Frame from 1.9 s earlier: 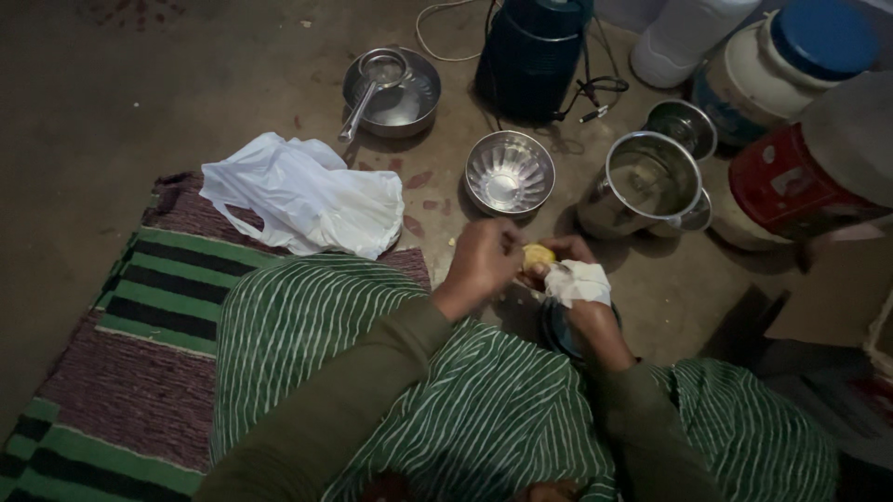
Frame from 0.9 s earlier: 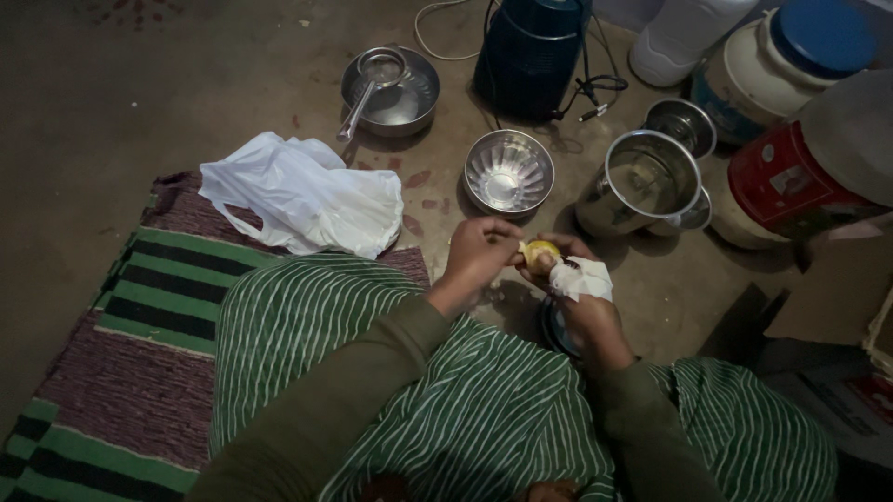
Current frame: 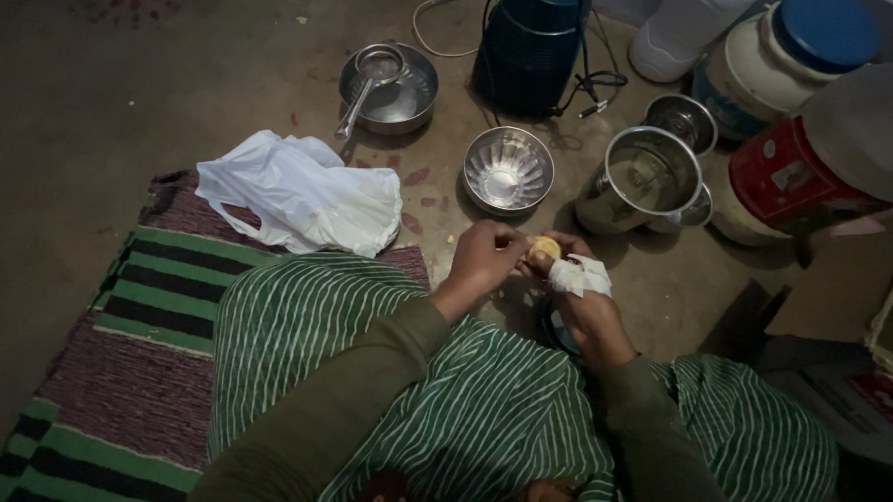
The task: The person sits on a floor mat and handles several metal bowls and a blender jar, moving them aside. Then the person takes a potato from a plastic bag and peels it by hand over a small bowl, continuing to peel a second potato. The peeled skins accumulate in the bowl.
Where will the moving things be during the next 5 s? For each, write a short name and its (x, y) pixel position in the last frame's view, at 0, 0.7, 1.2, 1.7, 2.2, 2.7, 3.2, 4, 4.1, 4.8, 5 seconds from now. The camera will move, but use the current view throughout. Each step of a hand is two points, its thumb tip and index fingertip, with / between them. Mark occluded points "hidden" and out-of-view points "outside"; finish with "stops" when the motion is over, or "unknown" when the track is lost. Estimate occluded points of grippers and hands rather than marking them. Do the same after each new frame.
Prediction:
left hand: (526, 240)/(519, 240) (522, 240)/(518, 238) (526, 236)/(525, 232) (518, 228)/(520, 225) (525, 239)/(522, 225) (528, 247)/(528, 239) (509, 233)/(513, 226) (529, 251)/(526, 248) (528, 256)/(524, 253) (503, 247)/(510, 235) (503, 245)/(507, 234)
right hand: (542, 253)/(544, 235) (542, 253)/(539, 241) (552, 242)/(533, 243) (564, 242)/(547, 243) (563, 241)/(545, 240) (551, 246)/(544, 241) (554, 247)/(541, 242) (537, 258)/(541, 241) stops

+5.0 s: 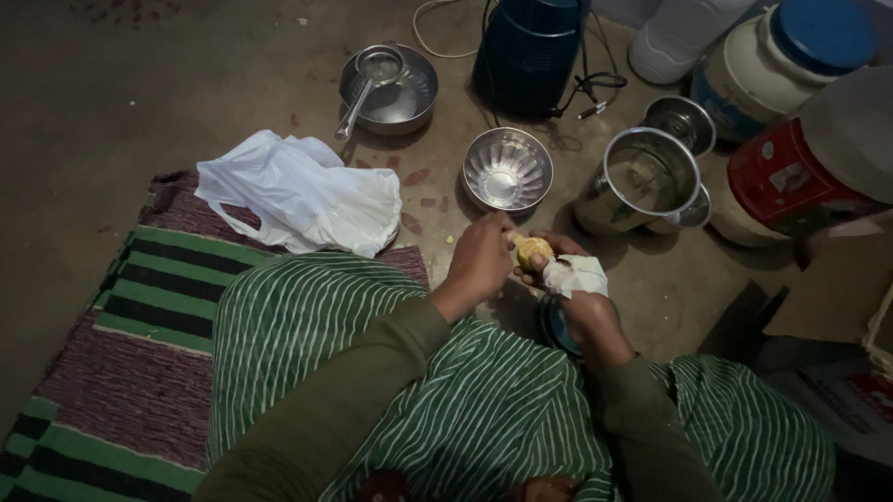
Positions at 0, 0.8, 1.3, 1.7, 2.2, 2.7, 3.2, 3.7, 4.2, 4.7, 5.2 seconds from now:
left hand: (505, 244)/(509, 233) (501, 244)/(504, 242) (523, 246)/(523, 243) (524, 246)/(520, 254) (502, 226)/(495, 235) (529, 251)/(530, 246) (533, 250)/(525, 247) (505, 232)/(505, 243) (533, 249)/(532, 243) (529, 247)/(525, 245) (515, 236)/(514, 230)
right hand: (535, 256)/(531, 238) (537, 260)/(540, 238) (535, 264)/(539, 242) (537, 264)/(546, 242) (536, 260)/(543, 239) (536, 265)/(543, 240) (532, 270)/(541, 244) (539, 263)/(550, 237) (536, 266)/(542, 240) (538, 268)/(548, 247) (537, 259)/(549, 239)

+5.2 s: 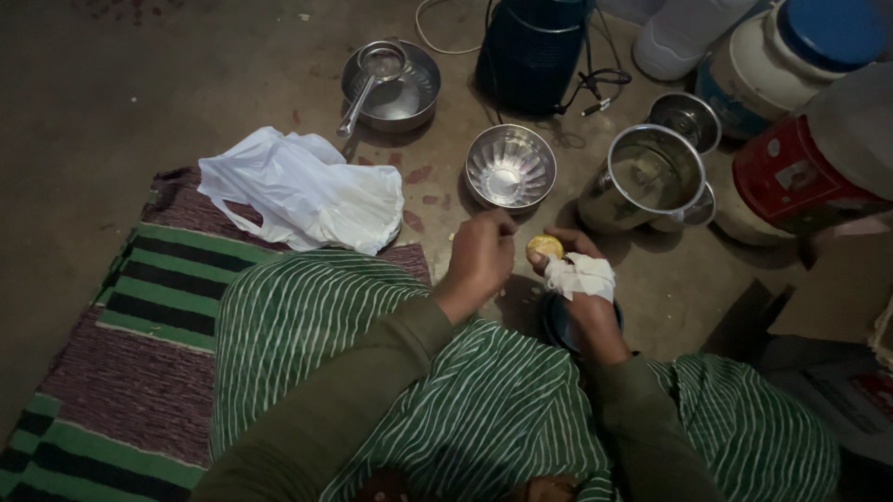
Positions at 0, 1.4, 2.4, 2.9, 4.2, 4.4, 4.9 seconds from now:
left hand: (512, 233)/(511, 228) (526, 246)/(518, 241) (524, 251)/(523, 246) (522, 240)/(516, 237) (518, 250)/(517, 248) (522, 253)/(516, 252) (520, 239)/(512, 230)

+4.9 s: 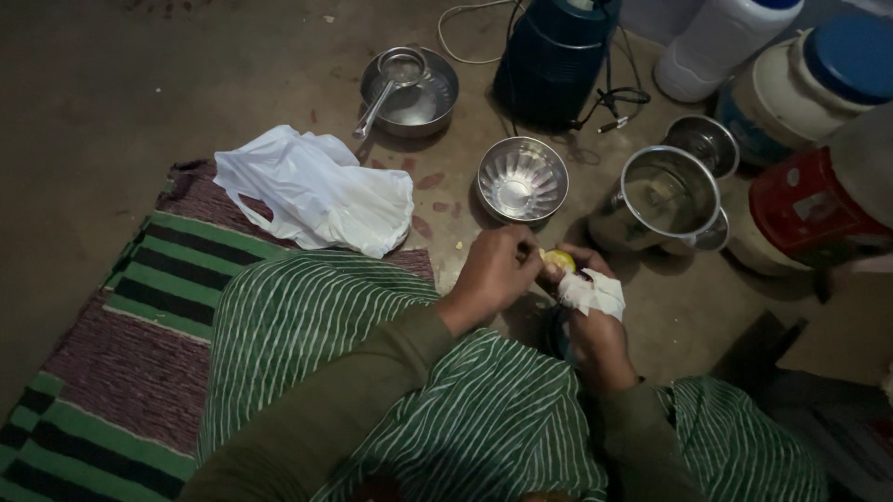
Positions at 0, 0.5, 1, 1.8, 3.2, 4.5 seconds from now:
left hand: (540, 256)/(532, 247) (526, 242)/(522, 239) (539, 262)/(536, 257) (510, 237)/(505, 245) (516, 243)/(512, 254) (528, 249)/(524, 253)

